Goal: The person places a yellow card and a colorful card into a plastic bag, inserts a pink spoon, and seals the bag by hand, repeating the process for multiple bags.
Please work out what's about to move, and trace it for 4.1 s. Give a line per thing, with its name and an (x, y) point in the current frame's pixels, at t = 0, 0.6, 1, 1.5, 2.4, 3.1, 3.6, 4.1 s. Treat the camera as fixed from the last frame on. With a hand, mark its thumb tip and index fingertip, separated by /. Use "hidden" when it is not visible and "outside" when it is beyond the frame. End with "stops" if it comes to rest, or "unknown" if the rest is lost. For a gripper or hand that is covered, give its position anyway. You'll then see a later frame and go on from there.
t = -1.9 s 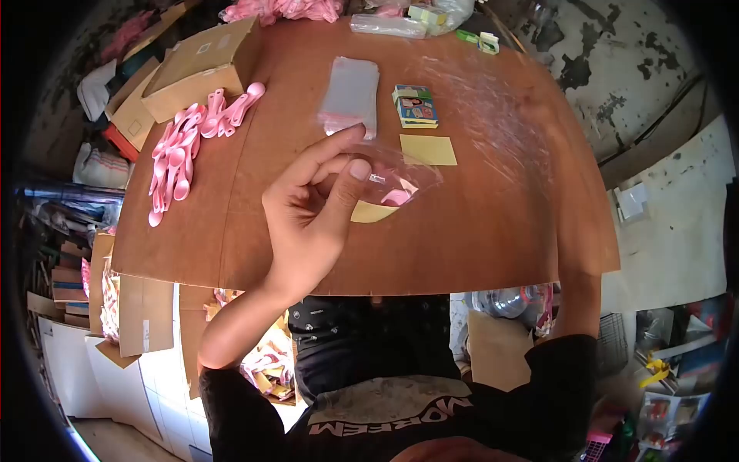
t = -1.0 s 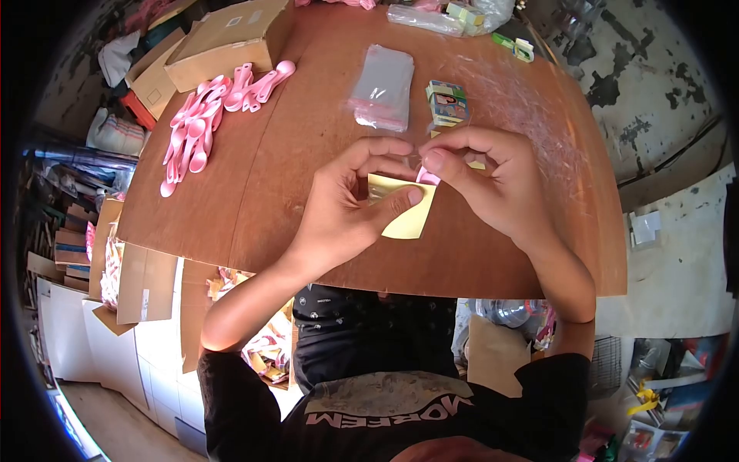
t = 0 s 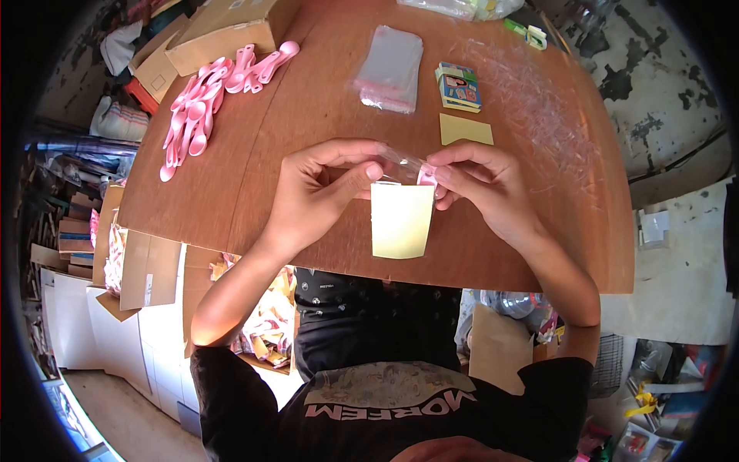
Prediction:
left hand: (376, 167)/(384, 151) (367, 178)/(382, 170) (374, 186)/(381, 175) (375, 192)/(376, 163) (310, 375)/(348, 344) (344, 81)/(351, 65) (356, 85)/(374, 56) (388, 75)/(393, 78)
right hand: (440, 169)/(428, 161) (446, 180)/(430, 179) (445, 189)/(430, 184) (423, 206)/(420, 177) (392, 83)/(395, 75) (395, 71)/(401, 70) (406, 68)/(404, 71) (434, 76)/(429, 72)

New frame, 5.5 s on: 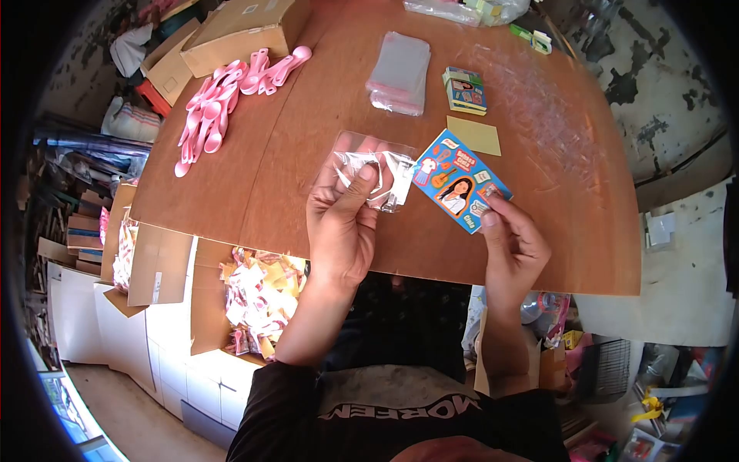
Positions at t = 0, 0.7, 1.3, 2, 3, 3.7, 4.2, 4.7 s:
clear plastic bag: (369, 171) (386, 184) (387, 174) (360, 184) (342, 202) (337, 202) (330, 205) (230, 228)
colorful picture card with yellow back: (457, 180) (413, 193) (392, 182) (383, 194) (346, 203) (337, 198) (325, 200) (218, 215)
left hand: (367, 170)/(353, 136) (403, 188)/(393, 153) (421, 200)/(427, 181) (369, 177)/(368, 146) (363, 208)/(369, 170) (335, 197)/(352, 167) (330, 203)/(350, 180) (206, 216)/(219, 195)
right hand: (488, 217)/(494, 198) (444, 226)/(454, 201) (437, 210)/(441, 196) (417, 224)/(438, 190) (385, 236)/(398, 206) (373, 231)/(383, 227) (365, 226)/(372, 210) (283, 253)/(259, 230)

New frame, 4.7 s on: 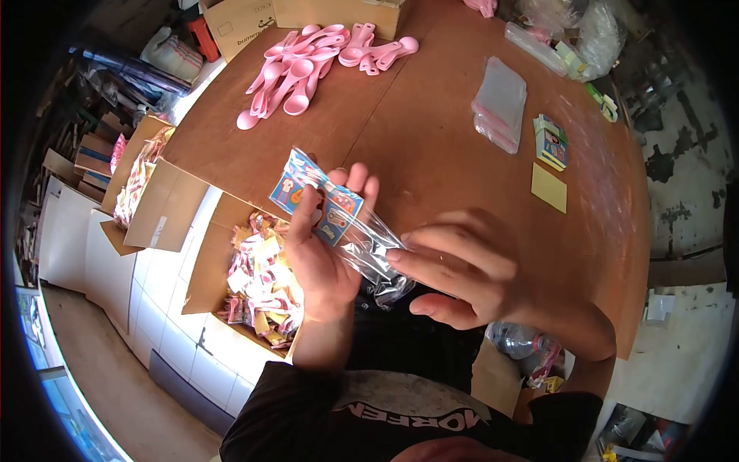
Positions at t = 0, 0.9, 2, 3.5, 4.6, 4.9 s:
clear plastic bag: (344, 224) (336, 199) (428, 204) (562, 233) (577, 268) (571, 243)
colorful picture card with yellow back: (316, 199) (298, 178) (393, 186) (540, 268) (548, 290) (554, 274)
pink plastic spoon: (390, 49) (390, 47) (478, 228) (543, 227) (546, 265) (546, 241)
thin clear adhesive backing strip: hidden hidden hidden (582, 190) (611, 244) (629, 186)
left hand: (297, 194)/(326, 176) (289, 170)/(304, 151) (402, 180)/(412, 151) (578, 215)/(579, 198) (577, 245)/(586, 230) (571, 222)/(578, 199)
right hand: (415, 273)/(405, 245) (420, 62)/(427, 57) (531, 250)/(519, 244) (588, 212)/(580, 214) (633, 239)/(629, 237) (640, 185)/(634, 178)

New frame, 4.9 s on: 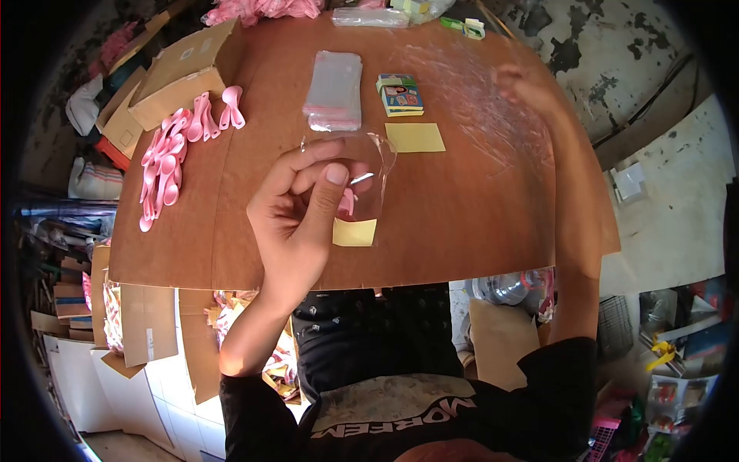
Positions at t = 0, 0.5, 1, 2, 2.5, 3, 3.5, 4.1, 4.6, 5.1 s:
clear plastic bag: (356, 191) (362, 176) (366, 195) (371, 209) (367, 217) (356, 225) hidden hidden hidden hidden
colorful picture card with yellow back: (353, 232) (357, 209) (363, 221) (370, 227) (364, 232) (355, 240) hidden hidden hidden hidden
pink plastic spoon: (346, 202) (351, 185) (354, 196) (351, 185) (345, 197) (337, 206) hidden hidden hidden hidden
colorful picture card with yellow back: (415, 137) (415, 137) (415, 137) (415, 137) (415, 137) (415, 137) (415, 137) (415, 137) (415, 137) (400, 190)
clear plastic bag: hidden hidden hidden hidden (408, 73) (408, 73) (427, 67) (423, 64) (337, 177) (278, 169)
left hand: (335, 173)/(337, 145) (346, 156)/(342, 136) (351, 182)/(354, 161) (335, 174)/(345, 157) (324, 191)/(338, 184) (342, 229)/(332, 209) (259, 313)/(248, 295) (297, 363)/(327, 332) (330, 198)/(329, 170) (278, 167)/(274, 151)
right hand: (506, 75)/(497, 72) (382, 172)/(382, 150) (380, 173)/(378, 161) (400, 165)/(393, 156) (407, 179)/(391, 180) (381, 221)/(382, 190) (443, 87)/(444, 81) (444, 70)/(446, 69) (390, 154)/(391, 150) (433, 258)/(422, 184)

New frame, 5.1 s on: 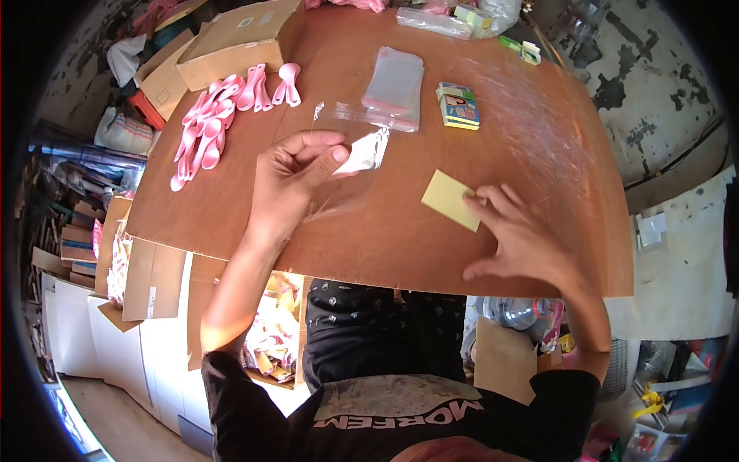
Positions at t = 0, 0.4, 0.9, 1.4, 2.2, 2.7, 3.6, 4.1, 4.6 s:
colorful picture card with yellow back: (453, 200) (442, 286) (452, 189) (439, 199) (400, 217) (407, 218) (401, 198) (420, 180) (417, 246)
clear plastic bag: (349, 156) (349, 164) (386, 207) (396, 218) (402, 217) (412, 218) (404, 204) (406, 189) (376, 197)
left hand: (345, 154)/(341, 137) (355, 162)/(349, 139) (392, 204)/(400, 181) (406, 215)/(415, 193) (412, 205)/(419, 174) (424, 215)/(420, 146) (418, 217)/(412, 147) (415, 216)/(403, 150) (356, 163)/(386, 151)
right hand: (472, 271)/(474, 198) (473, 292)/(470, 273) (484, 187)/(481, 173) (462, 188)/(476, 169) (440, 214)/(429, 198) (437, 204)/(432, 196) (436, 193)/(438, 187) (461, 173)/(466, 166) (462, 268)/(471, 265)

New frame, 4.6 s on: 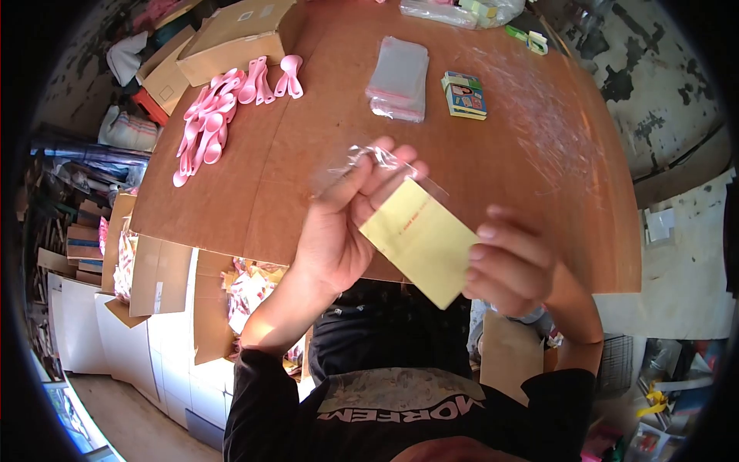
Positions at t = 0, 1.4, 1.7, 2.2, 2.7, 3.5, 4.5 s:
colorful picture card with yellow back: (423, 241) (408, 210) (405, 207) (363, 197) (400, 220) (415, 201) (418, 194)
clear plastic bag: (379, 191) (353, 190) (351, 188) (358, 194) (390, 215) (422, 201) (421, 198)
left hand: (358, 155)/(389, 142) (351, 176)/(321, 142) (371, 190)/(340, 148) (405, 209)/(403, 174) (429, 226)/(436, 186) outside (320, 265)/(335, 214)
right hand: (469, 264)/(478, 262) (439, 237)/(451, 219) (434, 234)/(447, 217) (420, 235)/(416, 220) (444, 231)/(471, 215) (454, 227)/(456, 207) (454, 229)/(456, 206)

